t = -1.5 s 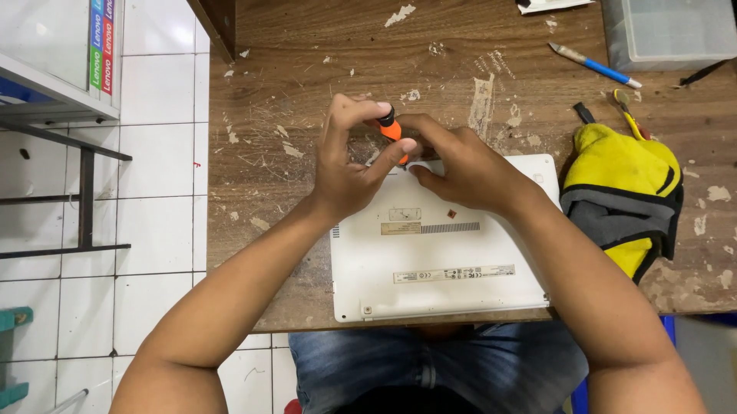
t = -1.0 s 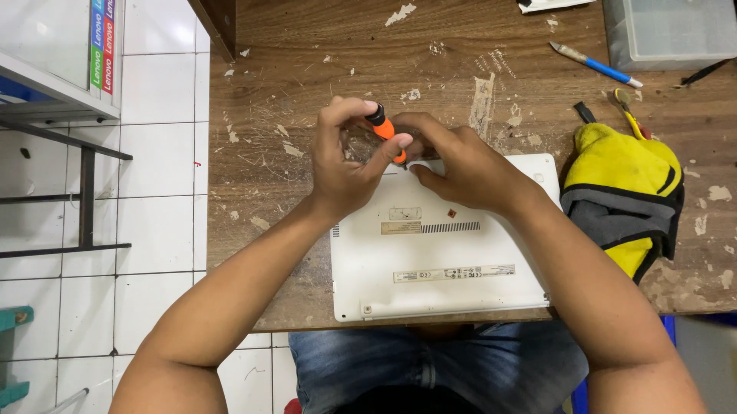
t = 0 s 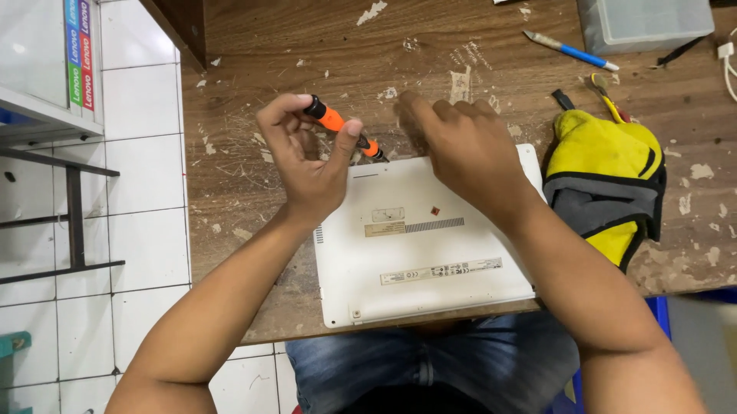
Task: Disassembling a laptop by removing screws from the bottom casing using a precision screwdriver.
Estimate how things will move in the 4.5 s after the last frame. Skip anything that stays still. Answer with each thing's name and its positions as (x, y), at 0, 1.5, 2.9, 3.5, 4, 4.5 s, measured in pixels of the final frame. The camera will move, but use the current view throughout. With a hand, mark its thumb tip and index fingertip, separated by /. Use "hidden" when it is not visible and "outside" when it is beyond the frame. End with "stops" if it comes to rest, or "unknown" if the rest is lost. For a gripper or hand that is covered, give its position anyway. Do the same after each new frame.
orange and black precision screwdriver: (343, 129) (367, 129) (295, 128) (294, 129) (297, 130) (291, 135)
left hand: (353, 122)/(301, 100) (369, 132)/(361, 95) (301, 130)/(296, 99) (304, 135)/(296, 106) (307, 137)/(300, 110) (297, 127)/(280, 122)
right hand: (433, 139)/(407, 101) (382, 165)/(372, 141) (381, 175)/(367, 155) (382, 172)/(369, 152) stops

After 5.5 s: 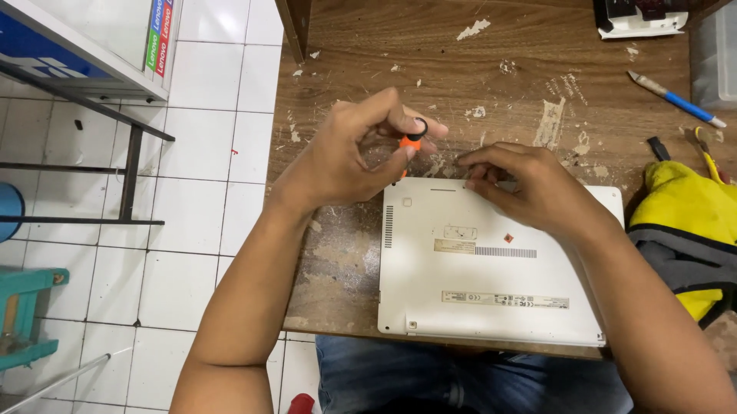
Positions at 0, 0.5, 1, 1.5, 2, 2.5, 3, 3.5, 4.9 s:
left hand: (419, 146)/(408, 143) (426, 137)/(405, 124) (433, 139)/(408, 122) (427, 142)/(409, 128) (428, 132)/(405, 120) (433, 140)/(400, 126) (433, 135)/(408, 118) (414, 130)/(421, 125) (436, 149)/(429, 123)

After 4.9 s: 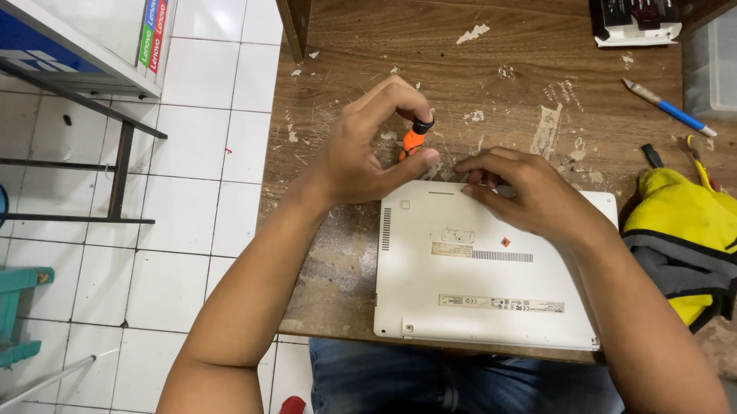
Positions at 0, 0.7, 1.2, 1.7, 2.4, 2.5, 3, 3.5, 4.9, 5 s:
left hand: (437, 153)/(429, 126) (408, 138)/(421, 130) (415, 137)/(422, 124) (433, 144)/(421, 123) (413, 129)/(424, 124) (426, 129)/(432, 123) (417, 123)/(425, 122) (421, 126)/(424, 117) (433, 128)/(412, 117) (430, 128)/(408, 119)

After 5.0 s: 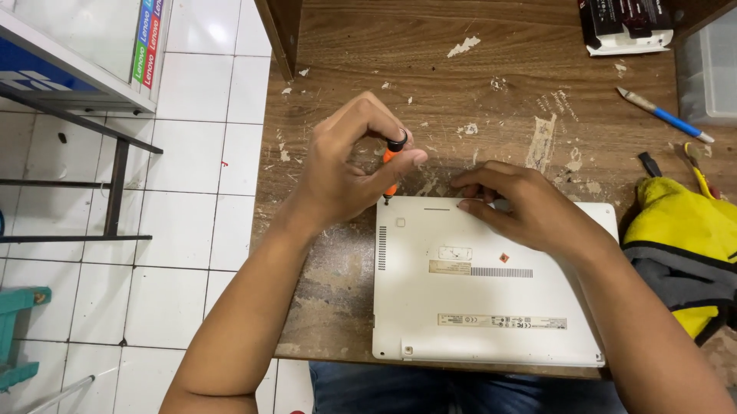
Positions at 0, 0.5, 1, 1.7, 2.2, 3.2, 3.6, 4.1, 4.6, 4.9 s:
orange and black precision screwdriver: (391, 162) (403, 161) (403, 160) (401, 164) (400, 164) (399, 167) (404, 164) (405, 162) (409, 161) (401, 162)
left hand: (420, 151)/(398, 143) (427, 159)/(418, 139) (414, 146)/(419, 131) (431, 170)/(413, 139) (433, 181)/(411, 140) (433, 174)/(413, 143) (430, 171)/(421, 143) (428, 174)/(421, 143) (426, 166)/(425, 143) (427, 170)/(411, 143)

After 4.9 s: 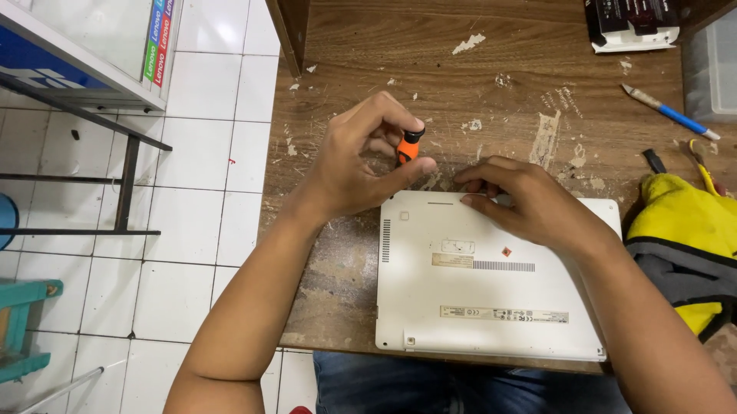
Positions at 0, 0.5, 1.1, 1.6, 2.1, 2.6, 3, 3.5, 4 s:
left hand: (431, 163)/(416, 135) (433, 164)/(427, 138) (407, 157)/(424, 140) (427, 156)/(401, 139) (414, 147)/(416, 144) (404, 142)/(410, 137) (431, 159)/(408, 138) (431, 156)/(411, 135) (407, 145)/(412, 137)

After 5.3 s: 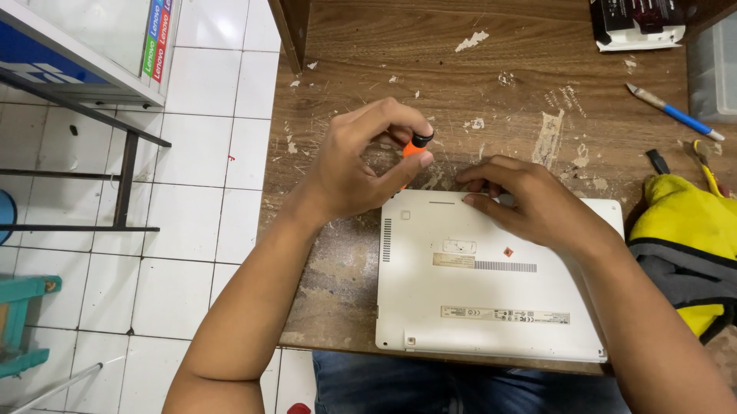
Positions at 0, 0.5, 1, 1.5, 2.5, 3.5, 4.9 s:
orange and black precision screwdriver: (411, 154) (413, 147) (404, 153) (405, 154) (396, 151) (404, 152) (408, 150)
left hand: (432, 154)/(428, 139) (418, 147)/(426, 133) (397, 151)/(413, 134) (430, 151)/(418, 135) (426, 138)/(402, 124) (425, 143)/(416, 125) (419, 139)/(418, 117)

